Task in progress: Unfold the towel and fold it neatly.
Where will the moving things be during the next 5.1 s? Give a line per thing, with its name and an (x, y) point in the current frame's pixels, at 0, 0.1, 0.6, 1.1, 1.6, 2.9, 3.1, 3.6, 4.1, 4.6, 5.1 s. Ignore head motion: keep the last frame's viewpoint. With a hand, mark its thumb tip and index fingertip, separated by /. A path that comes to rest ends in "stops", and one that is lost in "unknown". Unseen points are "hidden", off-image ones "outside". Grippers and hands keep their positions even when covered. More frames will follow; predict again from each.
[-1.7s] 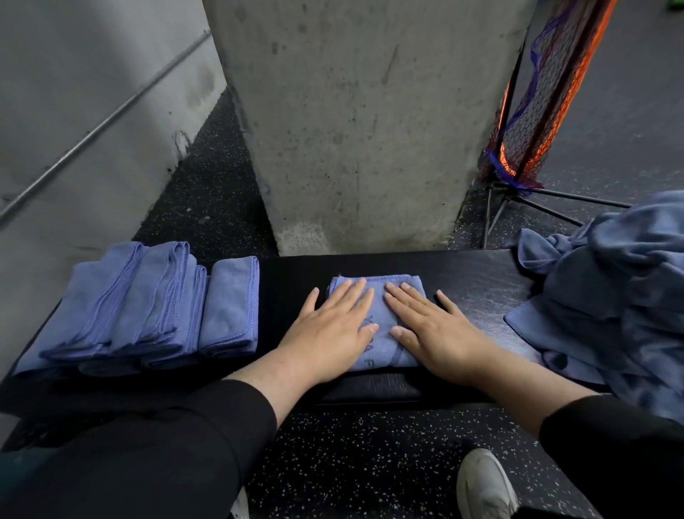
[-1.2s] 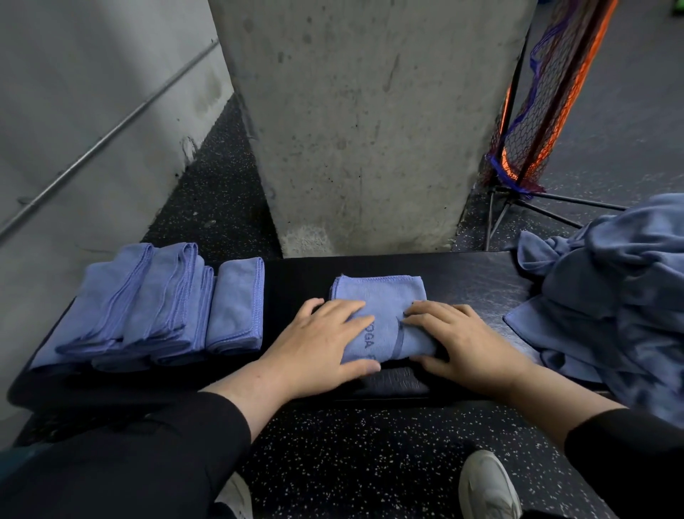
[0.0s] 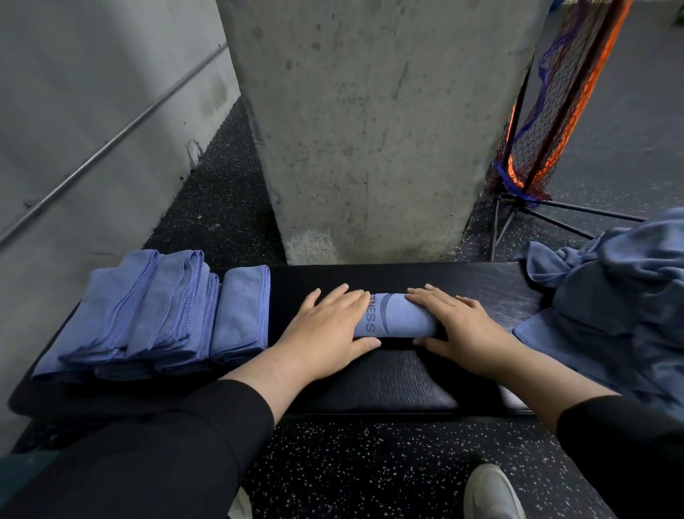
blue fitness towel: (389, 316) (390, 315) (386, 298) (373, 283) (293, 293) (226, 299) (228, 300) (228, 304) (235, 296) (222, 300) (225, 296)
left hand: (378, 336)/(367, 285) (374, 337)/(366, 286) (346, 312)/(350, 288) (336, 343)/(347, 281) (274, 299)/(265, 281) (199, 314)/(217, 308) (208, 329)/(219, 326) (210, 320)/(223, 308) (209, 305)/(224, 287) (222, 303)/(223, 282) (224, 299)/(218, 279)
right hand: (413, 341)/(408, 293) (421, 334)/(412, 294) (415, 308)/(412, 279) (383, 263)/(372, 278) (295, 258)/(297, 250) (222, 278)/(259, 232) (225, 278)/(228, 252) (230, 282)/(226, 264) (253, 257)/(248, 249) (224, 283)/(227, 256) (251, 270)/(237, 265)

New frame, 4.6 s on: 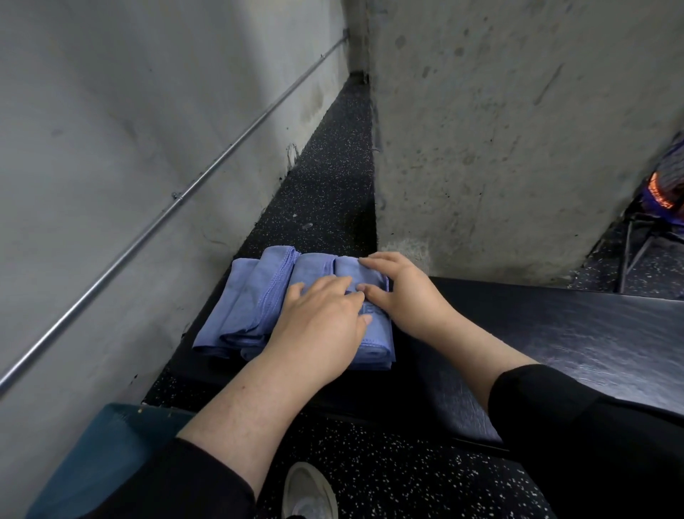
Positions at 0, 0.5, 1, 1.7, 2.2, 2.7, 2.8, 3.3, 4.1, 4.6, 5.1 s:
blue fitness towel: hidden hidden hidden hidden outside outside outside outside (673, 340) (584, 328) (584, 331)
left hand: (369, 308)/(363, 286) (367, 304)/(355, 282) (365, 292)/(357, 272) (430, 248)/(427, 234) outside outside outside outside (638, 283)/(649, 302) (551, 313)/(552, 311) (512, 276)/(520, 274)
right hand: (360, 287)/(361, 260) (386, 277)/(370, 270) (385, 275)/(375, 259) (452, 258)/(446, 240) outside outside outside outside outside (622, 263)/(614, 272) (587, 285)/(610, 283)

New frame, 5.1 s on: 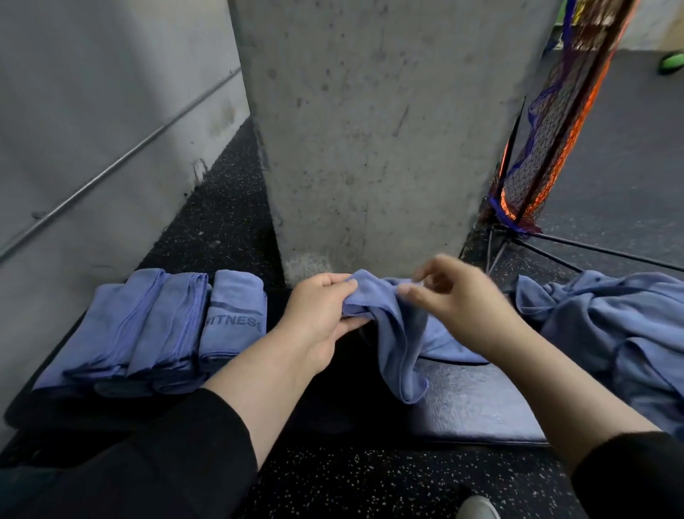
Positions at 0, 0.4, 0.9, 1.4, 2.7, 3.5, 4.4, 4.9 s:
blue fitness towel: (401, 326) (402, 336) (378, 331) (397, 325) (393, 343) (358, 317) (395, 393) (371, 322)
left hand: (353, 285)/(359, 283) (354, 282)/(360, 280) (330, 262)/(344, 258) (366, 271)/(355, 248) (400, 283)/(399, 289) (311, 208)/(317, 243) (291, 284)/(292, 305) (324, 255)/(319, 253)
right hand: (399, 288)/(418, 285) (383, 312)/(393, 304) (386, 308)/(396, 300) (405, 288)/(404, 296) (389, 293)/(401, 284) (402, 303)/(418, 300) (502, 318)/(531, 345) (444, 250)/(456, 265)

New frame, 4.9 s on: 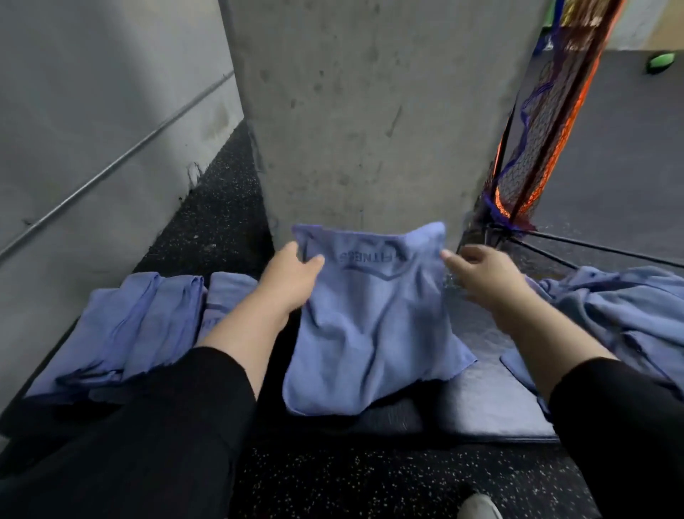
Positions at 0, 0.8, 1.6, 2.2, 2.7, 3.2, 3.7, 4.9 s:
blue fitness towel: (369, 321) (378, 339) (383, 329) (400, 326) (397, 329) (404, 331) (404, 326) (389, 353)
left hand: (320, 255)/(315, 253) (327, 316)/(311, 327) (337, 288)/(343, 292) (352, 310)/(358, 307) (315, 298)/(321, 293) (306, 285)/(310, 302) (317, 283)/(332, 288) (349, 391)/(336, 370)
right hand: (439, 248)/(451, 262) (438, 275)/(446, 291) (421, 288)/(426, 295) (417, 290)/(425, 307) (449, 275)/(440, 281) (465, 279)/(458, 296) (459, 297)/(454, 301) (464, 405)/(469, 400)

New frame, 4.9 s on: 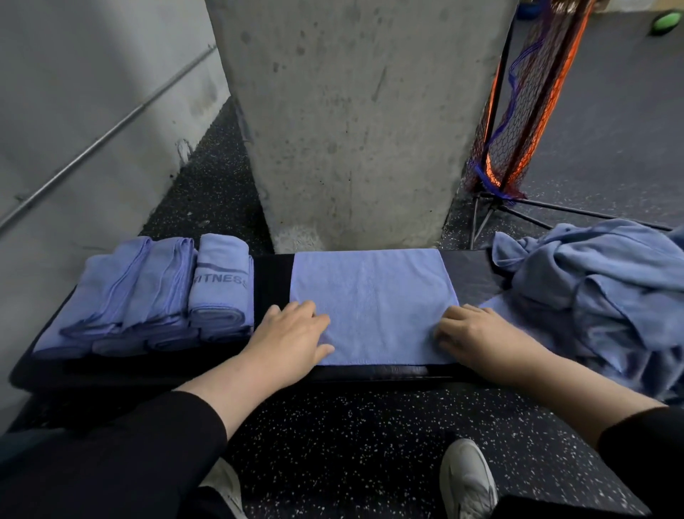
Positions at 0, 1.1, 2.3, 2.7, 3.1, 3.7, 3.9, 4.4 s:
blue fitness towel: (372, 306) (372, 285) (384, 299) (386, 308) (385, 330) (386, 315) (388, 317) (384, 332)
left hand: (334, 341)/(322, 324) (304, 291)/(303, 292) (321, 249)/(322, 263) (323, 277)/(320, 291) (319, 324)/(310, 336) (333, 255)/(329, 272) (328, 276)/(330, 283) (316, 305)/(308, 317)
right hand: (441, 350)/(446, 346) (448, 307)/(454, 313) (456, 254)/(461, 272) (444, 271)/(446, 289) (459, 332)/(471, 342) (438, 256)/(441, 273) (440, 272)/(434, 281) (449, 304)/(467, 313)

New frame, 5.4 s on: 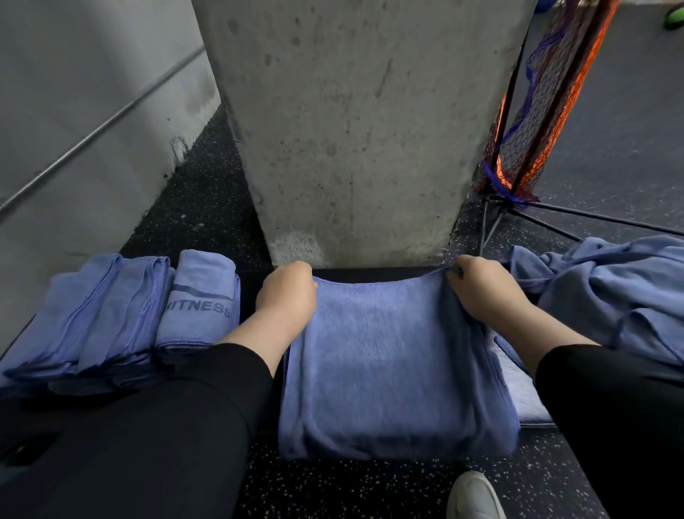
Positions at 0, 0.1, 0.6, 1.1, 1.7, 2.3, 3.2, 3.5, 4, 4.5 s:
blue fitness towel: (390, 364) (391, 365) (391, 362) (382, 350) (387, 309) (412, 364) (381, 337) (381, 337) (380, 327) (383, 357)
left hand: (299, 280)/(299, 290) (297, 286)/(305, 281) (318, 284)/(316, 285) (280, 238)/(271, 255) (153, 173)/(164, 208) (235, 198)/(235, 226) (362, 333)/(352, 297) (352, 396)/(353, 348) (318, 372)/(326, 372) (308, 387)/(279, 397)
right hand: (454, 267)/(460, 278) (446, 275)/(452, 274) (447, 288)/(450, 281) (497, 255)/(510, 256) (647, 177)/outside (586, 160)/(598, 170) (412, 351)/(403, 315) (415, 424)/(412, 393) (426, 387)/(430, 372) (485, 379)/(500, 388)

